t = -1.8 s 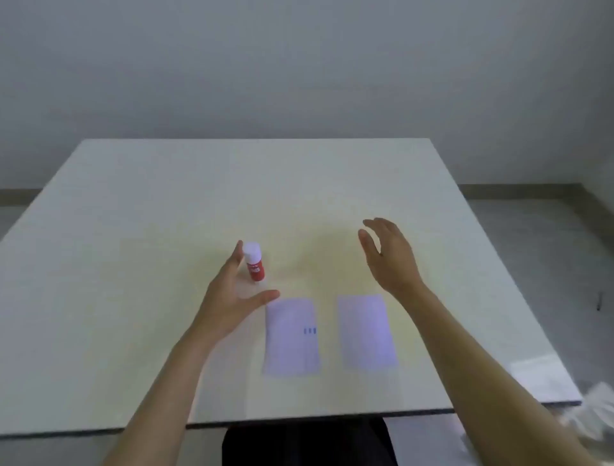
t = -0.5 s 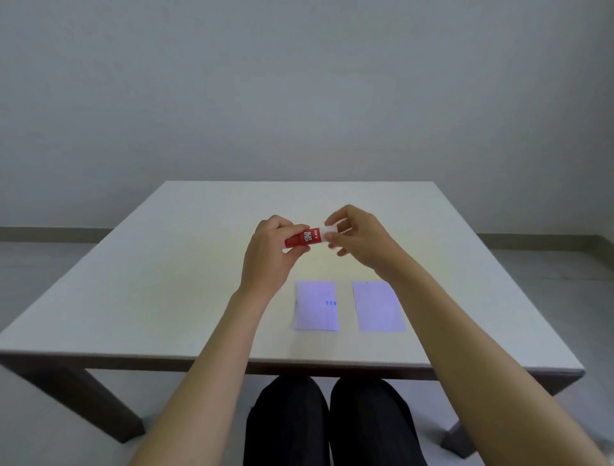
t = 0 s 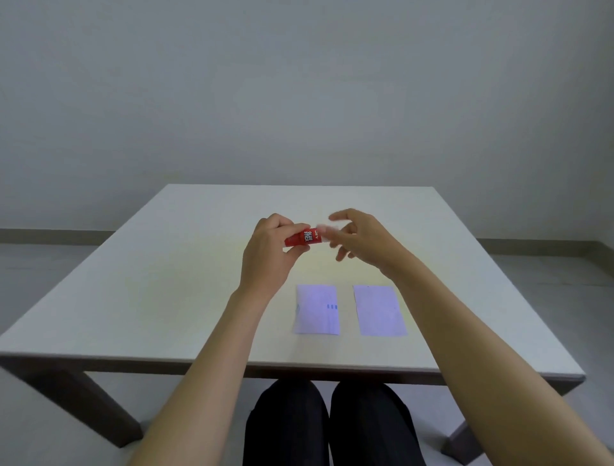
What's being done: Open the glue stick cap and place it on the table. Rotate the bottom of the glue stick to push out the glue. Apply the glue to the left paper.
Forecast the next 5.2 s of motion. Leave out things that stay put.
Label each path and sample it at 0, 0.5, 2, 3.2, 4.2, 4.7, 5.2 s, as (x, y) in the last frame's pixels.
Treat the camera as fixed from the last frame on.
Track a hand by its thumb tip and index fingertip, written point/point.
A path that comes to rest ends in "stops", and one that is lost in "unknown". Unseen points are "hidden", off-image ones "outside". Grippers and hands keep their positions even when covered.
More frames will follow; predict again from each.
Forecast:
red glue stick: (303, 238) (300, 239) (320, 253) (319, 247) (346, 276) (315, 300) (334, 280)
white glue stick cap: (327, 233) (327, 230) (400, 266) stops
left hand: (306, 245)/(306, 222) (306, 243)/(304, 226) (325, 252)/(325, 245) (328, 249)/(327, 241) (306, 322)/(304, 281) (308, 326)/(306, 282) (308, 327)/(303, 283)
right hand: (318, 226)/(325, 230) (329, 228)/(326, 231) (340, 252)/(330, 278) (340, 246)/(332, 261) (332, 277)/(331, 271) (306, 305)/(303, 301) (323, 285)/(320, 282)

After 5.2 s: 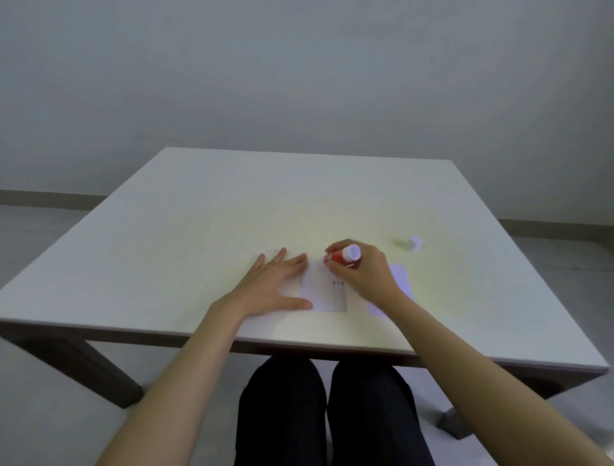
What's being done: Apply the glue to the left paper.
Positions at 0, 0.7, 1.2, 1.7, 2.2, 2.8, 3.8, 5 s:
red glue stick: (342, 257) (333, 283) (343, 280) (364, 268) (370, 268) (344, 280) (338, 271) (342, 259)
left hand: (312, 304)/(308, 257) (314, 305)/(307, 255) (313, 305)/(306, 256) (311, 304)/(306, 256) (310, 304)/(307, 257) (312, 305)/(307, 256) (312, 305)/(307, 255) (340, 258)/(340, 254)
right hand: (330, 261)/(327, 258) (318, 290)/(316, 286) (328, 285)/(326, 281) (350, 273)/(349, 272) (358, 272)/(357, 271) (331, 289)/(331, 286) (326, 278)/(325, 274) (354, 274)/(339, 272)

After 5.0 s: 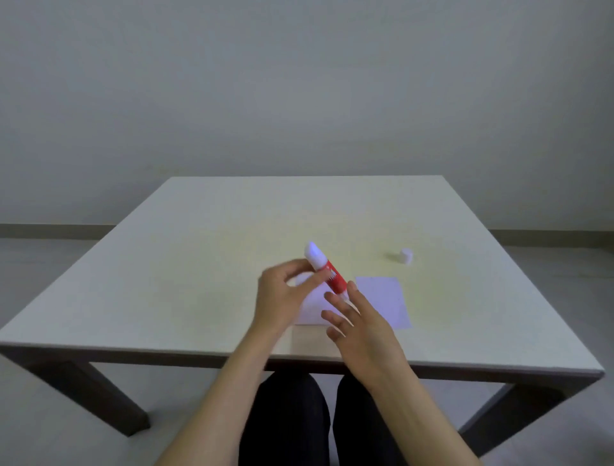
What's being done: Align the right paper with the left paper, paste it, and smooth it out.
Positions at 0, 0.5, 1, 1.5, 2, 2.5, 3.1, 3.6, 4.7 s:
red glue stick: (329, 272) (278, 243) stops
paper slip with printed text: (314, 303) (315, 293) (308, 294) (317, 285) (364, 266) (382, 289) (385, 292) (383, 298) (348, 296)
left hand: (329, 271)/(329, 268) (279, 235)/(278, 238) (279, 242)/(280, 243) (251, 245)/(231, 234) (345, 267)/(351, 271) (370, 279)/(363, 283) (362, 296)/(358, 290) (361, 303)/(353, 295) (335, 310)/(334, 274)
right hand: (344, 286)/(329, 285) (296, 310)/(300, 296) (329, 353)/(317, 337) (339, 303)/(339, 302) (402, 288)/(394, 290) (405, 298)/(405, 305) (411, 306)/(411, 312) (414, 311)/(410, 315) (339, 322)/(344, 282)

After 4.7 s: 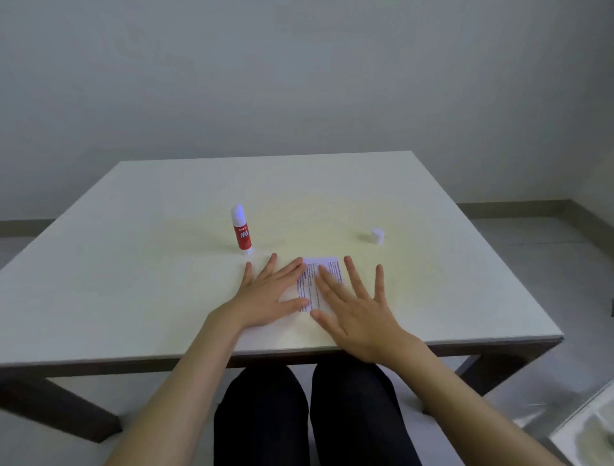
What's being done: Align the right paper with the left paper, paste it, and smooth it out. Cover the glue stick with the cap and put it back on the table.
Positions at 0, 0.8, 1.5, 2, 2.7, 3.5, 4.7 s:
red glue stick: (242, 233) (242, 233) (242, 233) (242, 233) (242, 233) (242, 233) (283, 216)
left hand: (307, 297)/(305, 259) (309, 302)/(303, 253) (310, 305)/(304, 254) (309, 305)/(303, 254) (309, 306)/(303, 254) (310, 308)/(303, 256) (281, 206)/(285, 198)
right hand: (310, 311)/(315, 268) (292, 314)/(294, 272) (314, 276)/(319, 246) (323, 282)/(330, 250) (316, 315)/(316, 271) (312, 287)/(318, 250) (300, 225)/(270, 249)

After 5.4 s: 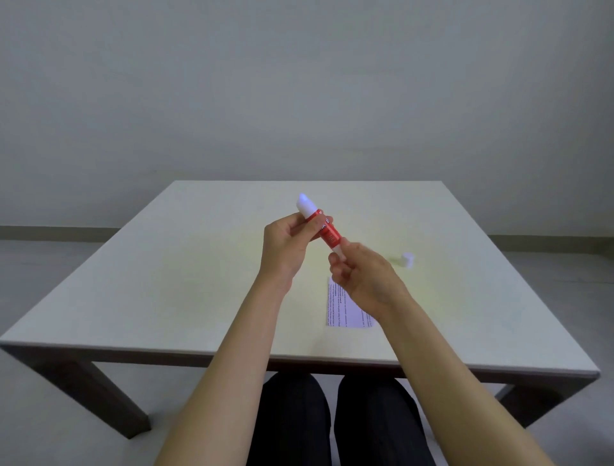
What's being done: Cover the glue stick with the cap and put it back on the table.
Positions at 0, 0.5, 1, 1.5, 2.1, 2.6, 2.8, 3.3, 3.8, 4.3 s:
red glue stick: (325, 229) (324, 231) (328, 235) (321, 231) (315, 268) (315, 275) (314, 282) (316, 280) (290, 249) (283, 251)
white glue stick cap: (408, 260) (408, 260) (408, 260) (408, 260) (361, 252) (336, 263) (333, 277) (335, 276) (292, 229) (282, 232)
left hand: (323, 216)/(328, 217) (326, 218)/(329, 220) (331, 221)/(331, 223) (331, 227)/(328, 227) (317, 273)/(322, 274) (322, 280)/(329, 272) (324, 285)/(322, 280) (327, 282)/(323, 277) (299, 246)/(289, 245) (292, 247)/(281, 246)
right hand: (337, 240)/(336, 251) (337, 243)/(332, 255) (343, 245)/(330, 257) (320, 263)/(341, 243) (361, 259)/(360, 242) (340, 267)/(334, 252) (330, 263)/(347, 289) (331, 265)/(333, 269) (341, 301)/(339, 286) (330, 304)/(328, 285)

